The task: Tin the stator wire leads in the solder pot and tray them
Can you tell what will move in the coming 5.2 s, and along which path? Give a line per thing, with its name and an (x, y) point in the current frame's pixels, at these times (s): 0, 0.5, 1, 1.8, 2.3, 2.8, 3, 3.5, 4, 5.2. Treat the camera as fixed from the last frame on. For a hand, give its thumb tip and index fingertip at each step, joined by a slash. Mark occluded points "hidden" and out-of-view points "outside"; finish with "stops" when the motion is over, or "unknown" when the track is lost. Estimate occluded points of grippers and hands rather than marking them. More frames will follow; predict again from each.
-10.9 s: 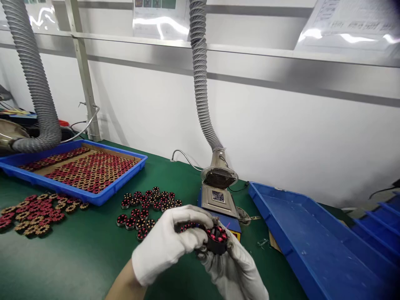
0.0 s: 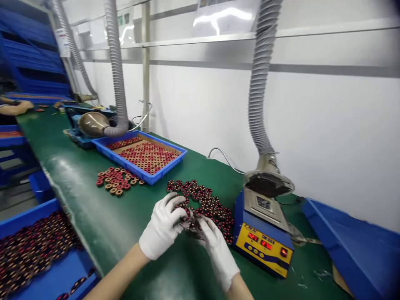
black stator with red windings: (189, 219) (287, 234) (287, 237) (275, 224) (260, 220) (271, 223) (270, 225) (257, 227) (255, 225) (264, 230)
left hand: (183, 219)/(184, 216) (267, 234)/(283, 219) (277, 244)/(283, 233) (263, 229)/(275, 219) (247, 211)/(257, 206) (255, 225)/(265, 207) (263, 231)/(276, 222) (246, 219)/(257, 219) (237, 209)/(248, 207) (240, 214)/(254, 211)
right hand: (199, 221)/(193, 219) (307, 245)/(298, 221) (331, 242)/(318, 238) (279, 227)/(270, 209) (270, 225)/(258, 209) (293, 226)/(262, 215) (285, 224)/(259, 216) (265, 228)/(253, 211) (265, 228)/(254, 213) (283, 235)/(263, 216)

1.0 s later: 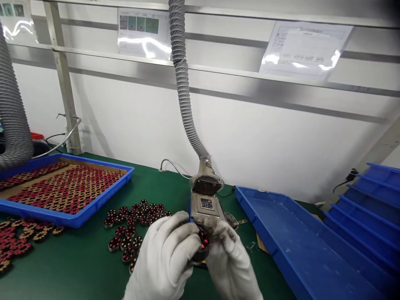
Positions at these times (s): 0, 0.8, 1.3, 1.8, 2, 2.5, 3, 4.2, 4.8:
black stator with red windings: (199, 242) (191, 232) (178, 235) (187, 233) (185, 237) (177, 243) (181, 239) (188, 241) (176, 244)
left hand: (193, 254)/(198, 239) (183, 242)/(190, 228) (167, 230)/(175, 221) (176, 242)/(180, 219) (179, 247)/(186, 233) (166, 239)/(175, 235) (158, 231)/(164, 226) (161, 236)/(170, 228) (177, 231)/(183, 220)
right hand: (224, 233)/(219, 232) (191, 236)/(190, 217) (185, 237)/(181, 221) (203, 229)/(183, 227) (196, 230)/(180, 230) (183, 241)/(178, 225) (187, 239)/(182, 225) (200, 240)/(189, 225) (175, 248)/(181, 243)

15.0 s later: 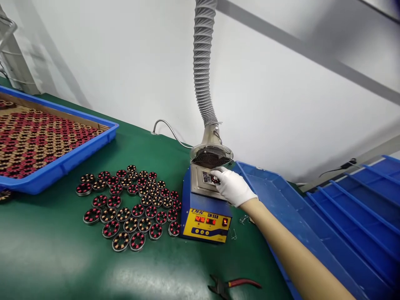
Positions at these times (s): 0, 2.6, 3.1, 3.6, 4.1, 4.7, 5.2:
black stator with red windings: hidden hidden (82, 225) outside outside outside outside
red-handled cutting pliers: (229, 286) hidden outside hidden hidden hidden hidden

